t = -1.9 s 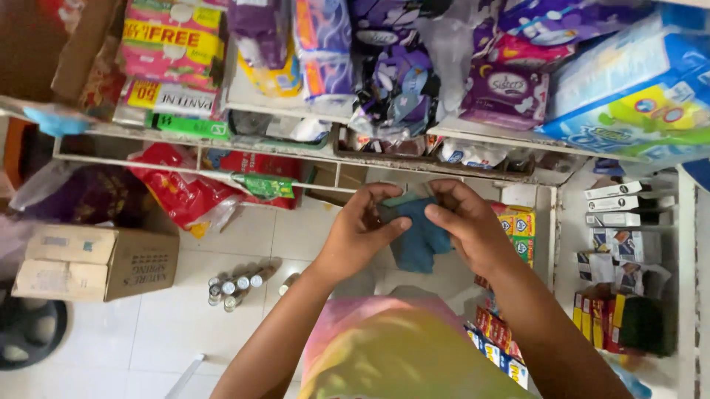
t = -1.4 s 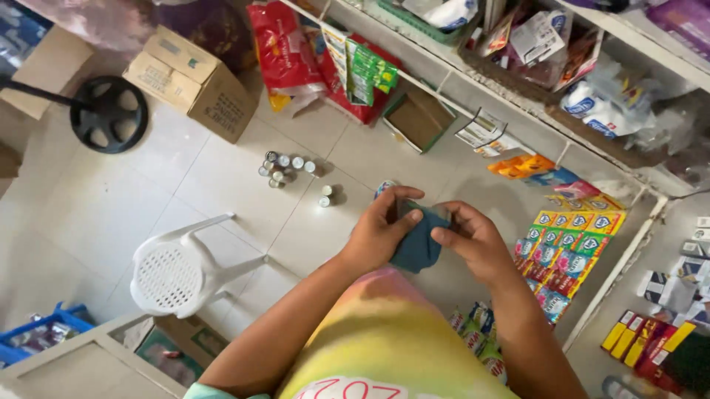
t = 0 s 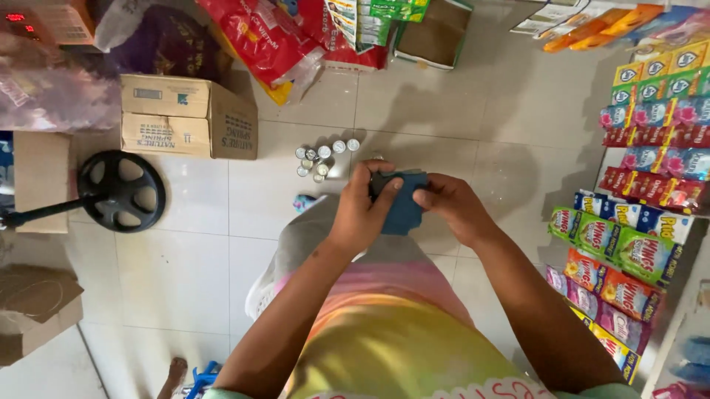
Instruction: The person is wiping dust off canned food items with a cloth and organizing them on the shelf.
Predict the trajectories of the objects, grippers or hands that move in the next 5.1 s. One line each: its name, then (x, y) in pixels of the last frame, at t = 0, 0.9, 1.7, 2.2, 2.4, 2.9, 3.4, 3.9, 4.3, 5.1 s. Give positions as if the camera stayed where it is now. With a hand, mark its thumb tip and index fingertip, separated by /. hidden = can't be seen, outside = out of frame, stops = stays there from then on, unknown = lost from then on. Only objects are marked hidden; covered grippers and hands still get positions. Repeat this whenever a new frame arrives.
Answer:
blue-green cloth: (402, 202) (398, 193) (439, 185) (392, 169) (376, 190) (359, 204) (364, 202) (365, 194) (367, 195) (376, 232)
white Uni-Pak mackerel can: hidden hidden (327, 176) (327, 176) (327, 176) (327, 176) (327, 176) (327, 177) (329, 193) (356, 214)
white plastic stool: (262, 295) (354, 274) (376, 257) (352, 237) (360, 247) stops
left hand: (397, 184)/(386, 170) (370, 251)/(370, 244) (369, 246)/(366, 240) (359, 219)/(354, 214) (352, 218)/(346, 213) (324, 200)/(321, 194) (331, 183)/(326, 171) (327, 185)/(323, 170) (326, 191)/(330, 186) (358, 199)/(370, 189)
right hand: (423, 194)/(410, 192) (409, 192)/(410, 189) (451, 183)/(451, 177) (392, 162)/(401, 153) (372, 182)/(381, 172) (353, 207)/(362, 198) (361, 208)/(370, 202) (362, 200)/(370, 195) (363, 197)/(372, 191) (374, 227)/(384, 218)

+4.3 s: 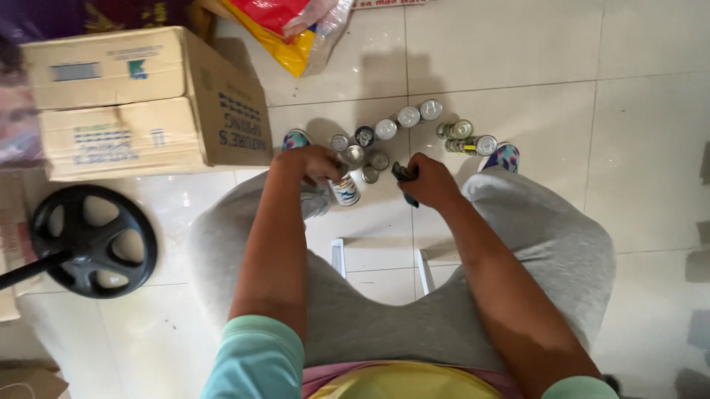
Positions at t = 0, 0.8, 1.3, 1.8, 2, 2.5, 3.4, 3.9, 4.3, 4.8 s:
blue-green cloth: (405, 182) (481, 262) outside outside outside outside outside outside outside outside
white Uni-Pak mackerel can: (344, 187) (437, 233) (503, 350) outside outside outside outside outside outside outside
left hand: (339, 185)/(343, 176) (434, 196)/(449, 170) (478, 284)/(525, 262) (540, 343)/(572, 318) (538, 330)/(579, 311) (533, 330)/(575, 303) (558, 383)/(597, 373) outside/(599, 375) outside outside/(584, 388)
right hand: (399, 186)/(411, 173) (477, 254)/(496, 231) outside outside outside outside outside outside outside outside

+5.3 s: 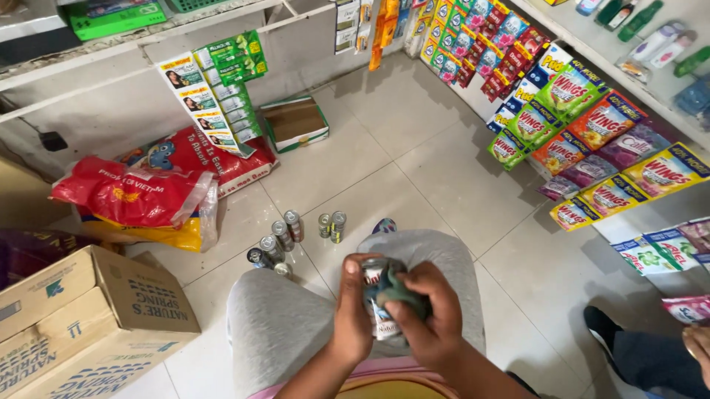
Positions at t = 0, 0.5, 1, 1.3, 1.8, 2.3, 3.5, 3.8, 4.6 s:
blue-green cloth: (399, 289) (383, 309) (377, 320) (401, 276) (388, 300) (379, 317) (383, 306) (391, 300) (402, 277)
white Uni-Pak mackerel can: (379, 299) (361, 281) (357, 278) (384, 303) (364, 286) (361, 284) (366, 288) (372, 290) (389, 308)
left hand: (343, 264)/(376, 259) (322, 255)/(363, 250) (323, 252)/(357, 249) (349, 264)/(389, 261) (332, 258)/(375, 254) (327, 256)/(361, 258) (341, 260)/(372, 268) (342, 259)/(382, 256) (353, 266)/(390, 261)
right hand: (390, 304)/(406, 284) (374, 328)/(387, 303) (371, 337)/(381, 313) (391, 294)/(402, 273) (379, 313)/(387, 289) (373, 333)/(381, 309) (381, 316)/(395, 293) (380, 316)/(389, 292) (390, 294)/(401, 272)

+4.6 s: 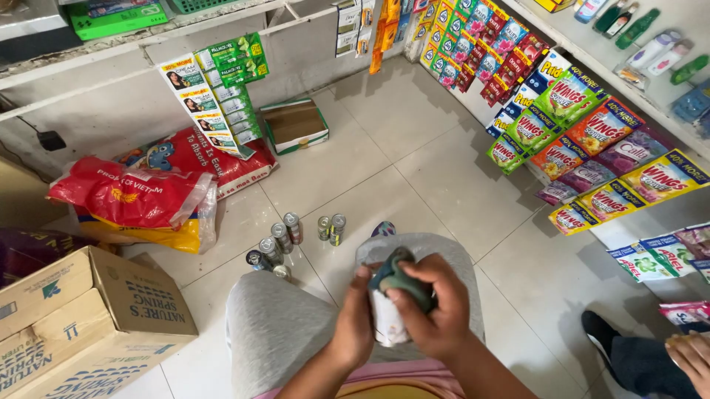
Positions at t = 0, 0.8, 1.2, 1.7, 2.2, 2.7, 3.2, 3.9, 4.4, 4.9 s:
blue-green cloth: (403, 279) (421, 270) (383, 308) (388, 308) (401, 289) (417, 281) (415, 287) (428, 291) (408, 291) (422, 269)
white Uni-Pak mackerel can: (388, 310) (400, 321) (362, 291) (370, 286) (379, 295) (400, 311) (389, 292) (399, 280) (391, 275) (405, 295)
left hand: (353, 268)/(390, 263) (383, 279)/(397, 288) (328, 255)/(370, 257) (344, 257)/(374, 253) (362, 261)/(382, 263) (375, 269)/(412, 268) (357, 260)/(385, 255) (363, 246)/(407, 239) (369, 245)/(387, 245) (388, 263)/(404, 255)
right hand: (391, 295)/(403, 274) (410, 286)/(424, 264) (375, 326)/(386, 304) (378, 326)/(390, 301) (395, 311)/(410, 289) (410, 298)/(422, 276) (403, 309)/(419, 284) (422, 318)/(432, 289) (398, 318)/(402, 292) (419, 287)/(430, 262)

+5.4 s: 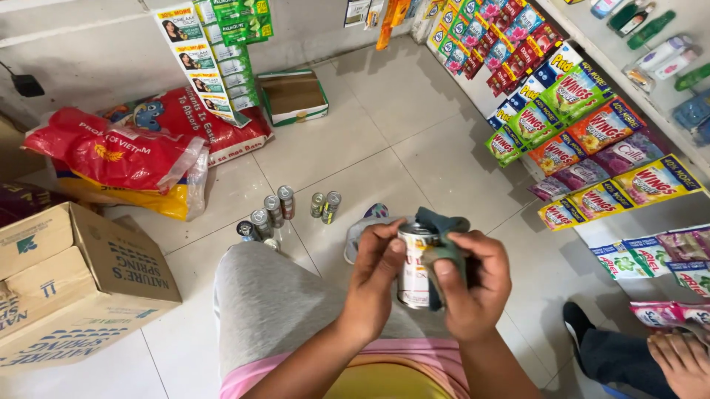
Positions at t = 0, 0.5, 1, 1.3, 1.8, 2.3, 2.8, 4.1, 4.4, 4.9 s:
blue-green cloth: (444, 253) (414, 278) (410, 268) (423, 269) (418, 284) (432, 254) (414, 283) (400, 267) (415, 248) (432, 252)
white Uni-Pak mackerel can: (415, 267) (393, 258) (385, 247) (397, 259) (392, 274) (410, 294) (387, 270) (370, 247) (358, 242) (389, 278)
left hand: (389, 241)/(400, 229) (361, 231)/(397, 220) (378, 239)/(385, 217) (364, 238)/(395, 221) (375, 246)/(396, 230) (393, 254)/(419, 248) (352, 241)/(389, 241) (366, 236)/(367, 220) (354, 225)/(360, 211) (397, 263)/(404, 238)
right hand: (436, 266)/(448, 244) (397, 310)/(407, 288) (400, 293)/(417, 270) (402, 291)/(416, 268) (414, 305)/(430, 277) (423, 275)/(455, 235) (400, 312)/(441, 271) (381, 322)/(423, 255) (439, 264)/(435, 232) (470, 240)/(428, 220)

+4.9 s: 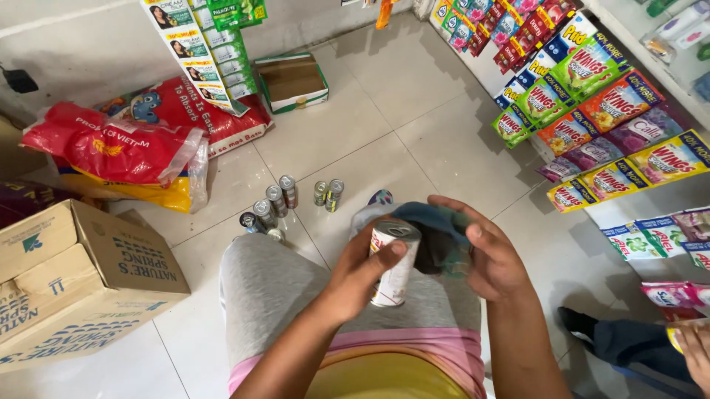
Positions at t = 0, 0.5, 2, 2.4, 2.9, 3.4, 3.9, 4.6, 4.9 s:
blue-green cloth: (437, 236) (455, 246) (386, 290) (435, 247) (402, 292) (409, 286) (439, 259) (424, 272) (399, 304)
white Uni-Pak mackerel can: (393, 263) (385, 249) (379, 238) (397, 257) (378, 249) (394, 246) (411, 262) (403, 256) (385, 247)
left hand: (401, 248)/(408, 221) (375, 218)/(400, 226) (366, 217)/(384, 210) (376, 225)/(392, 213) (341, 211)/(384, 211) (372, 219)/(394, 220) (385, 227)/(401, 219) (376, 219)/(405, 212) (364, 221)/(377, 212)
right hand: (477, 223)/(433, 202) (493, 223)/(468, 196) (389, 299)/(380, 265) (411, 251)/(421, 227) (391, 297)/(391, 271) (408, 288)/(403, 257) (426, 265)/(421, 235) (414, 289)/(408, 253) (395, 294)/(391, 270)

